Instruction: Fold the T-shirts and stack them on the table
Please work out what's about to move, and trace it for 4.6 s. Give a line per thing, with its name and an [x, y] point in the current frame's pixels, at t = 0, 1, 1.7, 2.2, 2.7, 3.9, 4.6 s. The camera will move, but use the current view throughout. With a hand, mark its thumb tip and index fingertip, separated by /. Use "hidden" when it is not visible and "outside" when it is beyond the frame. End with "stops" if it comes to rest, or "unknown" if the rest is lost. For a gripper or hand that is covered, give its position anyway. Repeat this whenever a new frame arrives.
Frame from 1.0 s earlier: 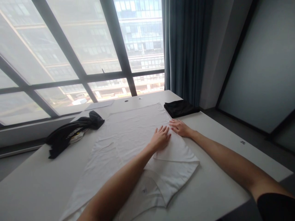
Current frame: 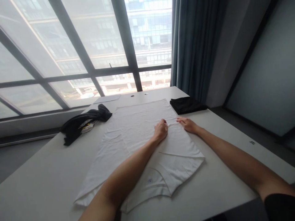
left hand: [166, 126]/[166, 122] [177, 157]/[181, 141] [175, 147]/[175, 149] [190, 147]/[188, 134] [192, 152]/[190, 137] [189, 149]/[188, 136] [190, 150]/[188, 136]

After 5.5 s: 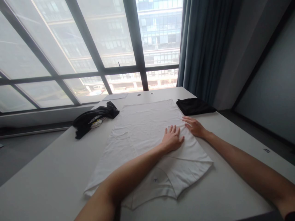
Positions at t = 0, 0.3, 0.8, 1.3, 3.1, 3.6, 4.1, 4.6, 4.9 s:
right hand: [185, 124]/[180, 121] [183, 128]/[179, 123] [188, 121]/[187, 113] [185, 125]/[181, 121] [188, 130]/[183, 125] [185, 127]/[181, 122] stops

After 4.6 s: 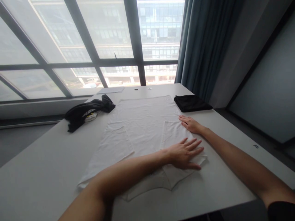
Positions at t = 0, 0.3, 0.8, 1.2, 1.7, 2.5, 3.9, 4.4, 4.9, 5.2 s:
left hand: [201, 170]/[204, 150] [197, 153]/[202, 141] [133, 131]/[133, 124] [132, 135]/[133, 128] [130, 134]/[129, 127] [145, 158]/[152, 143] [118, 200]/[122, 198] [113, 191]/[118, 189] [112, 180]/[119, 176] [109, 189]/[115, 187]
right hand: [182, 123]/[177, 119] [182, 121]/[178, 117] [171, 126]/[170, 118] [173, 126]/[172, 119] [173, 128]/[171, 123] [166, 139]/[161, 131] [181, 177]/[183, 181] unknown

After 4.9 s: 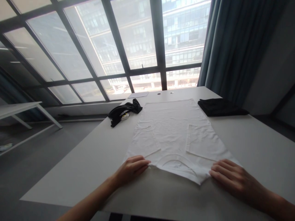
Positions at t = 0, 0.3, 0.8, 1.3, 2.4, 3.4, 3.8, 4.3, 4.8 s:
white T-shirt: [171, 135] [171, 135] [172, 140] [173, 131] [172, 124] [171, 121] stops
left hand: [146, 167]/[151, 164] [145, 173]/[148, 172] [141, 187]/[145, 189] [142, 154]/[144, 155] [148, 124]/[146, 126] [147, 118]/[146, 120] [147, 118]/[146, 119] [147, 118]/[145, 119] [135, 125]/[134, 123]

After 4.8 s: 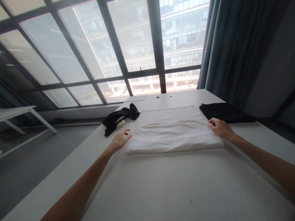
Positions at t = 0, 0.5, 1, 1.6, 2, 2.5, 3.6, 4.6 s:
left hand: [132, 135]/[130, 131] [128, 150]/[127, 146] [129, 151]/[128, 144] [129, 156]/[128, 151] [158, 140]/[161, 136] [178, 147]/[179, 138] [157, 135]/[155, 129] [164, 138]/[163, 130]
right hand: [208, 124]/[208, 125] [222, 141]/[221, 138] [222, 140]/[223, 136] [223, 145]/[224, 142] [189, 134]/[186, 128] [184, 139]/[183, 131] [196, 131]/[199, 126] [188, 134]/[186, 127]

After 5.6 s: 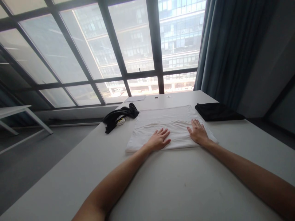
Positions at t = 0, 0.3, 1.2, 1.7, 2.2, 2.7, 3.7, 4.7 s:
right hand: [189, 126]/[192, 120] [191, 127]/[195, 122] [191, 126]/[192, 119] [196, 125]/[196, 121] [188, 131]/[185, 125] [182, 138]/[177, 130] [184, 134]/[180, 129] [176, 128]/[176, 122]

